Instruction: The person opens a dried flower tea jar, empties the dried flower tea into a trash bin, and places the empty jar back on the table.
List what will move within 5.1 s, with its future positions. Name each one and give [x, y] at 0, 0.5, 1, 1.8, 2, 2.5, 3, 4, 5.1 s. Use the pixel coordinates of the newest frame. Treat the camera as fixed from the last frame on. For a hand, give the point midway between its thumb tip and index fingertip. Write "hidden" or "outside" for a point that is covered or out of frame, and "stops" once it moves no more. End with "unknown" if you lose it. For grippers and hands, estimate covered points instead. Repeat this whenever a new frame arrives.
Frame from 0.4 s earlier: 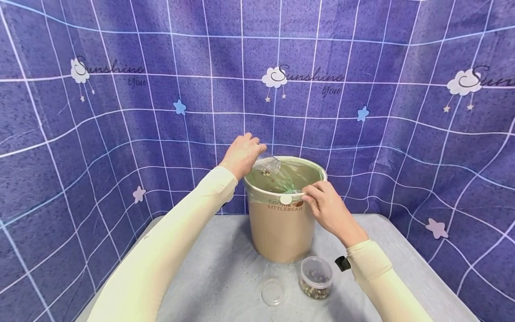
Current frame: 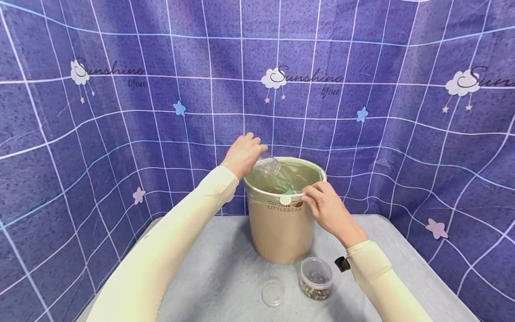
tall clear plastic jar: [266, 165] [267, 166] [271, 168] [270, 166] [270, 166] [270, 162] [262, 156] [250, 168] [238, 200]
left hand: [254, 155] [260, 156] [266, 155] [263, 154] [260, 154] [253, 152] [244, 156] [239, 179] [236, 211]

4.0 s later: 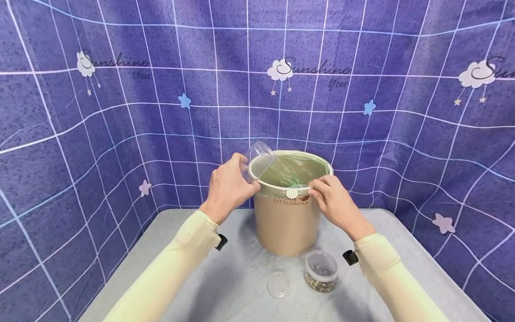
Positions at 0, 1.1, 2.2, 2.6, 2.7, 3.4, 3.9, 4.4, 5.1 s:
tall clear plastic jar: [257, 162] [244, 194] [247, 226] [247, 236] [248, 240] [249, 258] [249, 262] stops
left hand: [246, 173] [242, 205] [248, 236] [247, 246] [247, 249] [248, 265] [249, 269] stops
right hand: [304, 193] [303, 192] [303, 191] [303, 190] [303, 190] [310, 183] [328, 187] [338, 196] [343, 219]

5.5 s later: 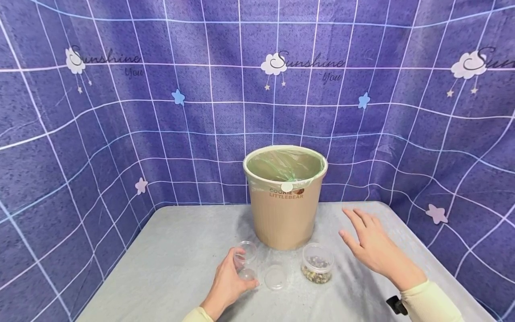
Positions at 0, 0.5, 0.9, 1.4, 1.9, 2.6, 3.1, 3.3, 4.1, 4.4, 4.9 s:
left hand: [246, 268] [246, 270] [245, 265] [239, 251] [245, 242] [300, 261] [309, 261] stops
right hand: [337, 220] [337, 227] [338, 228] [340, 229] [340, 230] [339, 237] [337, 241] [337, 242] [338, 244] [338, 245] [335, 236]

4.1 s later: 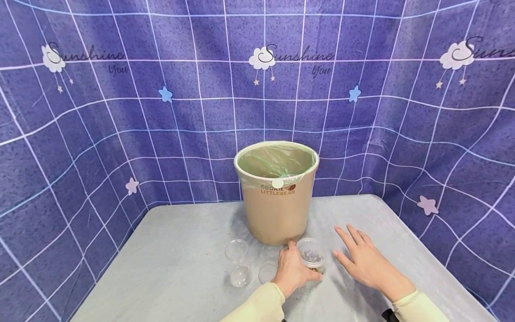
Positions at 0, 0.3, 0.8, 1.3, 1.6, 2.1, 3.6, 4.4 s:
short clear jar of dried flower tea: [311, 259] [312, 259] [310, 257] [302, 248] [295, 243] [281, 234] [271, 234] [268, 234]
clear screw lid of the short jar: [311, 250] [312, 250] [312, 248] [306, 237] [302, 233] [292, 225] [284, 227] [281, 228]
left hand: [304, 261] [304, 262] [304, 259] [298, 249] [292, 243] [281, 235] [268, 234] [266, 237]
right hand: [330, 239] [330, 240] [327, 231] [312, 217] [302, 215] [288, 215] [275, 223] [273, 226]

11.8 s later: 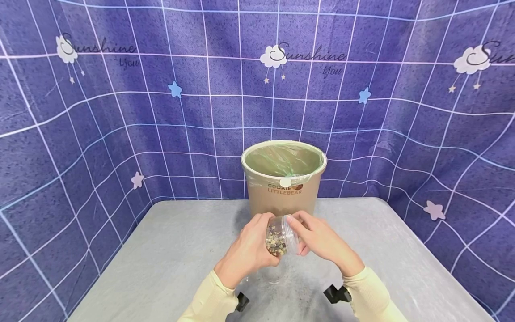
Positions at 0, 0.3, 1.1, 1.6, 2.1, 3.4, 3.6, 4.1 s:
right hand: [282, 223] [282, 223] [281, 225] [281, 226] [281, 228] [282, 232] stops

